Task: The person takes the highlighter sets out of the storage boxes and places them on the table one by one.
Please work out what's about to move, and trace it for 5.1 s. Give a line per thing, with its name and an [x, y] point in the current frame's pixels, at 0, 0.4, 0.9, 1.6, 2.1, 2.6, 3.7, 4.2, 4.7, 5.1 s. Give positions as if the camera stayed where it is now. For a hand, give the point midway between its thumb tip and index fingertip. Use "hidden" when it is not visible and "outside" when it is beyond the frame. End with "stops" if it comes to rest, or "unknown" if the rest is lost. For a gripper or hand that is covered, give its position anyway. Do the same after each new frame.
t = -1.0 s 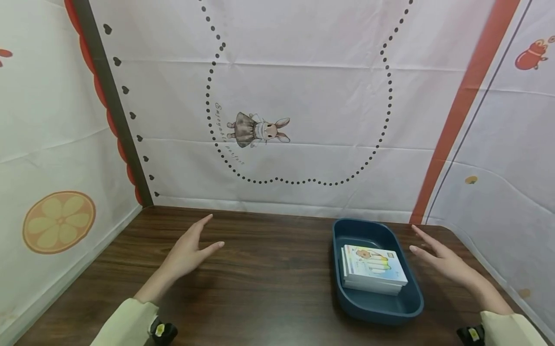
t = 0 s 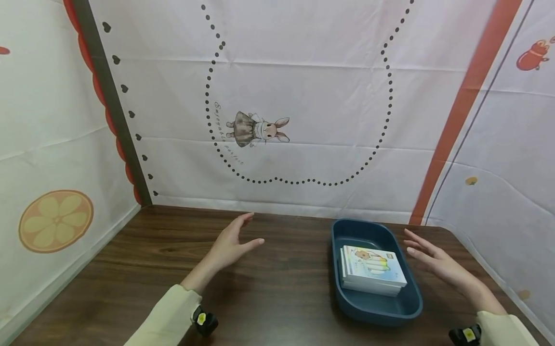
left hand: [254, 228] [269, 229] [291, 233] [312, 236] [328, 244] [341, 249] [357, 258] stops
right hand: [405, 240] [403, 242] [400, 247] [400, 250] [399, 254] stops

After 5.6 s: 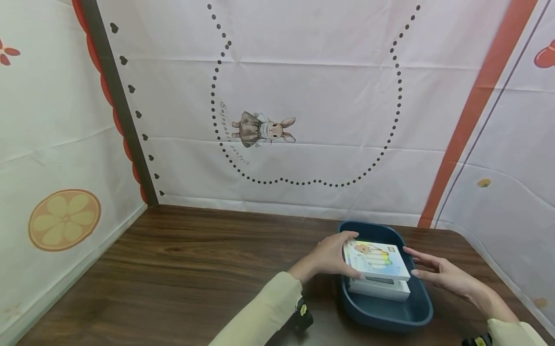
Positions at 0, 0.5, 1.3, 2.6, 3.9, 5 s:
light blue cartoon highlighter box: [376, 259] [365, 251] [336, 243] [283, 231] [246, 223] [242, 221]
left hand: [359, 255] [348, 248] [319, 244] [268, 236] [232, 227] [230, 224]

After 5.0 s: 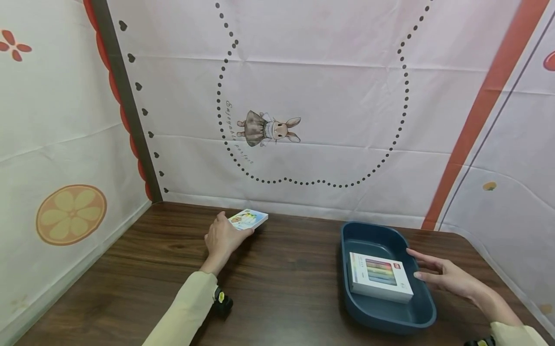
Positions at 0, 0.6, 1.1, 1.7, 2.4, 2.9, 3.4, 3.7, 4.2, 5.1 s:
light blue cartoon highlighter box: [245, 220] [244, 224] [246, 232] [248, 234] [250, 234] stops
left hand: [234, 222] [232, 224] [235, 235] [230, 236] [233, 242] [236, 244] [238, 240] [240, 238] [239, 236] [273, 228]

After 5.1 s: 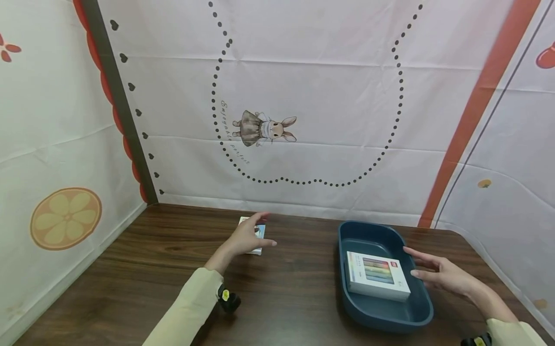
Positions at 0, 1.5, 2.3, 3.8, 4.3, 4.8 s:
left hand: [270, 228] [334, 238] [353, 251] [366, 264] [366, 268] [366, 269]

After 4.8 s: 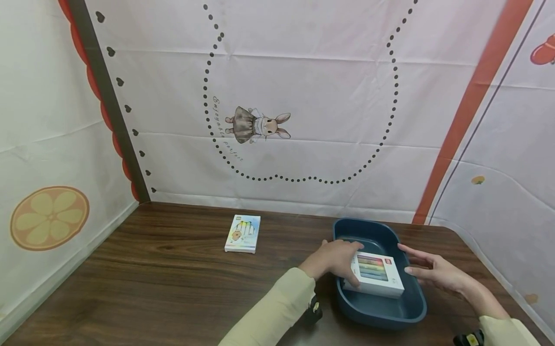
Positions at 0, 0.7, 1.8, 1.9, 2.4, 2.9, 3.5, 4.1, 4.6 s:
white windowed highlighter box: [373, 270] [374, 267] [363, 259] [359, 257] [340, 253] [323, 253] [297, 250] [273, 248] [252, 249]
left hand: [361, 267] [362, 262] [346, 254] [343, 253] [325, 250] [308, 250] [283, 249] [260, 248] [238, 247]

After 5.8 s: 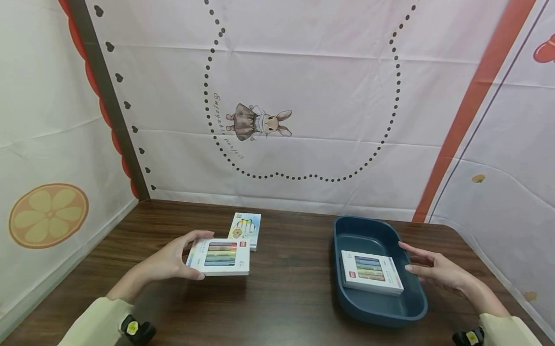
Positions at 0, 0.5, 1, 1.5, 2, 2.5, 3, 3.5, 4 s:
white windowed highlighter box: [219, 256] [210, 261] [207, 267] [204, 269] stops
left hand: [205, 255] [196, 261] [193, 265] [189, 267] [188, 268] [188, 271] [193, 265] [204, 257] [220, 251]

